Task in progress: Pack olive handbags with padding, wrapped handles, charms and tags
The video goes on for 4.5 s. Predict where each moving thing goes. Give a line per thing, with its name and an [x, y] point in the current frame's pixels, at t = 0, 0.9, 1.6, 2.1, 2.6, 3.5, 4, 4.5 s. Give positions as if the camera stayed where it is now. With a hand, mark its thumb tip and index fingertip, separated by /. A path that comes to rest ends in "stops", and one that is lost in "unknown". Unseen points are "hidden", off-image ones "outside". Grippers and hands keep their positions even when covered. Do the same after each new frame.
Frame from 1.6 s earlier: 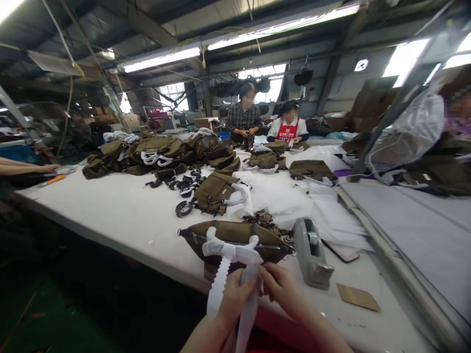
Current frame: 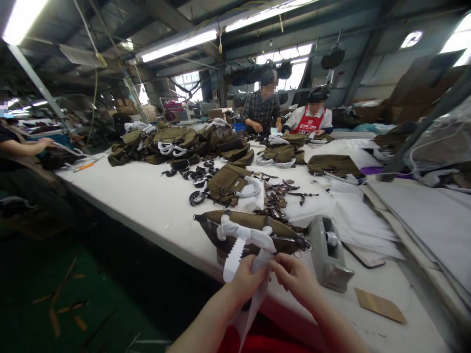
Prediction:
olive handbag with wrapped handles: [249, 236] [249, 236] [249, 236] [247, 232] [246, 231] hidden hidden [255, 228]
white foam wrapping strip: [256, 297] [243, 306] [252, 294] [258, 254] [257, 255] hidden hidden [259, 255]
clear plastic bag: hidden hidden hidden hidden hidden [456, 263] [429, 258] [403, 253]
left hand: [271, 267]/[268, 271] [260, 253]/[272, 283] [252, 282]/[252, 257] [241, 265]/[250, 244] [246, 263]/[245, 238] unknown
right hand: [268, 262]/[275, 275] [275, 264]/[275, 282] [254, 275]/[250, 275] [254, 245]/[257, 258] [263, 233]/[261, 244] outside unknown

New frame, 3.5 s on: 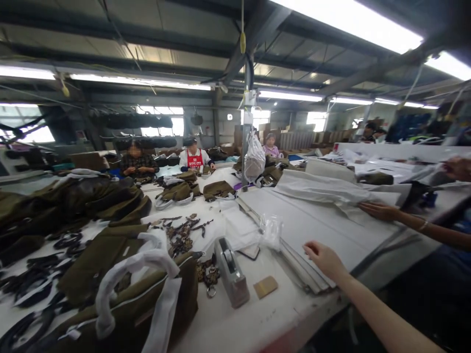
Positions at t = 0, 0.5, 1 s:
clear plastic bag: [270, 232] [262, 237] [253, 243]

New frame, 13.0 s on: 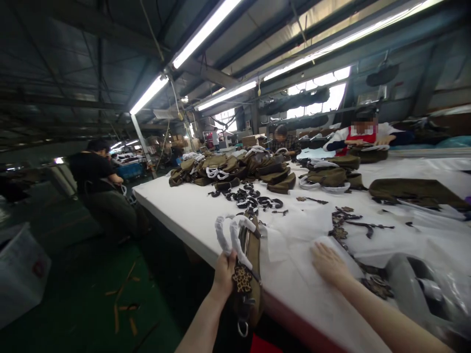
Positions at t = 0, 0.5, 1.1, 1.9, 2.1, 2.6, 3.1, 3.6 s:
olive handbag with flower charm: [248, 275] [250, 279] [267, 263] [281, 259] [283, 251] [282, 252] [281, 246] [284, 245]
left hand: [235, 250]/[238, 259] [238, 253]/[244, 267] [257, 235]/[264, 244] [275, 241]/[283, 246] [290, 250]/[282, 236] [292, 259]/[289, 260] [298, 238]/[290, 236] [301, 240]/[294, 231]
right hand: [314, 262]/[307, 251] [279, 267]/[277, 254] [294, 244]/[286, 244] [297, 236]/[296, 241] [298, 227]/[297, 232] [303, 221]/[306, 224] [392, 278]/[386, 277] unknown

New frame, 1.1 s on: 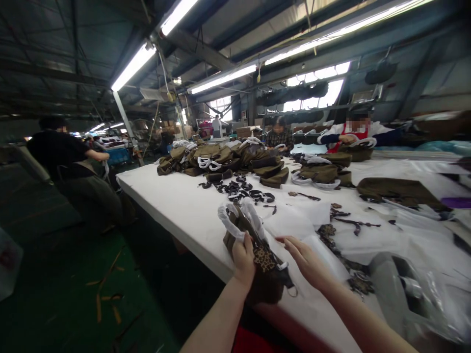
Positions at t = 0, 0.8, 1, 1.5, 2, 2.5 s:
olive handbag with flower charm: [258, 263] [272, 258] [275, 250] [273, 250] [272, 243] [275, 242]
left hand: [248, 233]/[255, 242] [268, 240]/[275, 245] [282, 250]/[275, 234] [283, 258]/[280, 258] [291, 235]/[282, 232] [293, 237]/[286, 227]
right hand: [286, 243]/[277, 241] [290, 234]/[288, 239] [292, 225]/[291, 230] [297, 218]/[299, 221] [386, 281]/[379, 279] outside

